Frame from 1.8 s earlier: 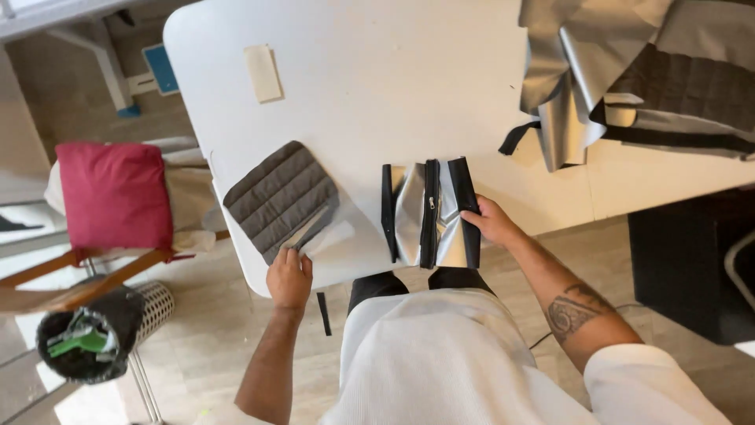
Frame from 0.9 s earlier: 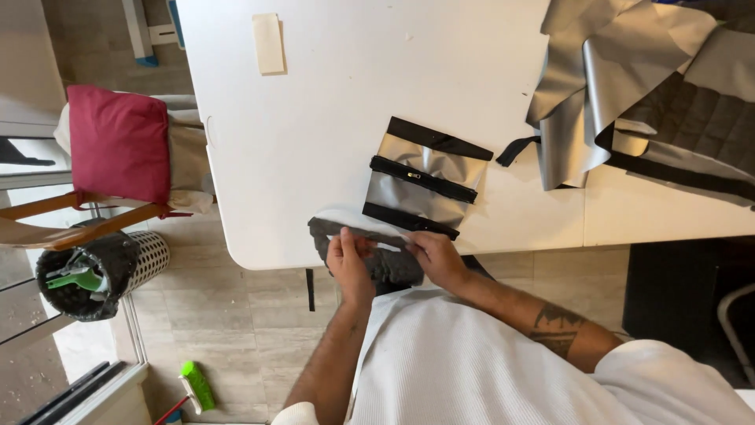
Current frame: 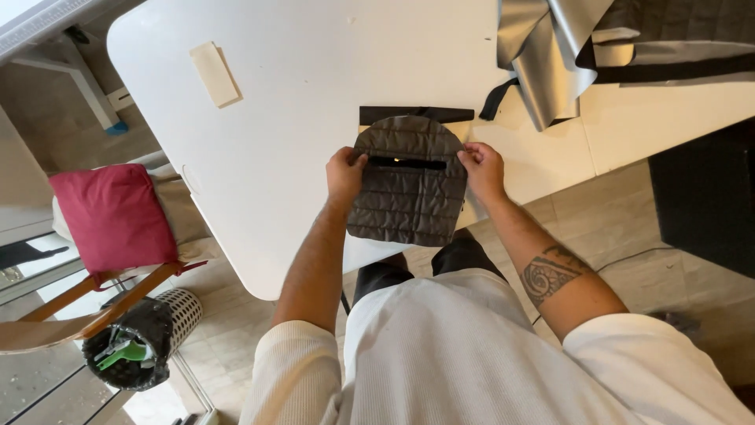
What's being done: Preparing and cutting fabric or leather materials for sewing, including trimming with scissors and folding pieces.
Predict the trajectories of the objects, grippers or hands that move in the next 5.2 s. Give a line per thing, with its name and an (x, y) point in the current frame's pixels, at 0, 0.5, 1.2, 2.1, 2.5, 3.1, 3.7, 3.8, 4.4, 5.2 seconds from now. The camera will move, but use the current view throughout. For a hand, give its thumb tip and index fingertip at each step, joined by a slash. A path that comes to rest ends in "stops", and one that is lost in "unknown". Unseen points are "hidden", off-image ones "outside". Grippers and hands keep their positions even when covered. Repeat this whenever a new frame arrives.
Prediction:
dark quilted fabric panel with slot: (408, 187) (416, 183) (419, 180) (421, 178) (421, 178) (420, 177) (418, 179) (418, 180) (418, 180) (400, 197)
silver lining piece with black zipper: (416, 114) (416, 114) (416, 114) (416, 114) (416, 114) (416, 114) (416, 114) (416, 114) (416, 114) (439, 132)
left hand: (366, 158)/(359, 157) (373, 157)/(365, 158) (376, 158)/(365, 163) (385, 172)/(379, 159) (385, 174)/(379, 160) (384, 174)/(379, 160) (381, 174)/(378, 162) (381, 175)/(378, 162) (382, 175)/(378, 163) (359, 207)/(338, 180)
right hand: (458, 154)/(462, 146) (455, 152)/(469, 132) (457, 148)/(472, 132) (457, 148)/(472, 133) (461, 148)/(473, 130) (459, 158)/(457, 149) (458, 160)/(457, 151) (458, 161)/(457, 151) (459, 162)/(457, 151) (471, 133)/(467, 129)

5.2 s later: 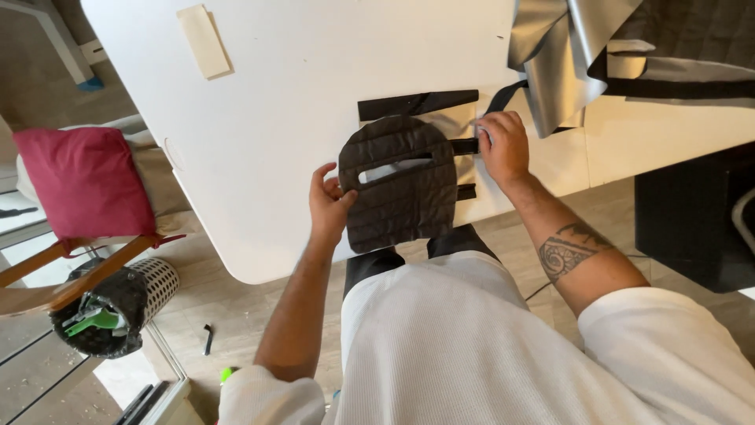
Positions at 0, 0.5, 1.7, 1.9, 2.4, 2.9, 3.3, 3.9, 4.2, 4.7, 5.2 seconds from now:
dark quilted fabric panel with slot: (399, 191) (312, 241) (386, 222) (408, 193) (413, 172) (409, 169) (409, 167) (411, 173) (407, 176) (371, 238) outside
silver lining piece with black zipper: (446, 128) (400, 146) (403, 105) (403, 105) (403, 105) (403, 105) (403, 105) (393, 99) (369, 122) outside outside
left hand: (355, 197)/(335, 167) (283, 289)/(275, 246) (333, 228)/(336, 189) (354, 189)/(358, 159) (367, 152)/(358, 149) (365, 146)/(354, 147) (363, 144)/(343, 134) (370, 155)/(358, 148) (366, 161)/(357, 155) (347, 293)/(332, 289) outside
right hand: (478, 131)/(475, 126) (414, 155)/(419, 143) (438, 192)/(431, 187) (450, 170)/(455, 168) (447, 139)/(459, 140) (453, 144)/(466, 132) (453, 146)/(470, 133) (452, 148)/(468, 137) (452, 149)/(463, 146) (421, 195)/(420, 182) (305, 415)/(296, 413)

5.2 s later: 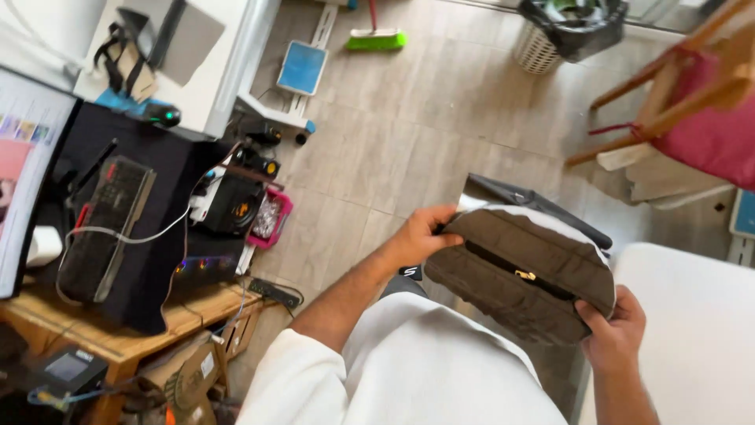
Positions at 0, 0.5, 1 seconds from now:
dark quilted fabric panel with slot: (519, 279) (359, 89) outside
silver lining piece with black zipper: (528, 203) outside outside
left hand: (463, 241)/(469, 230) (310, 85)/(292, 59) outside
right hand: (584, 305)/(600, 305) (398, 70)/(409, 64) outside

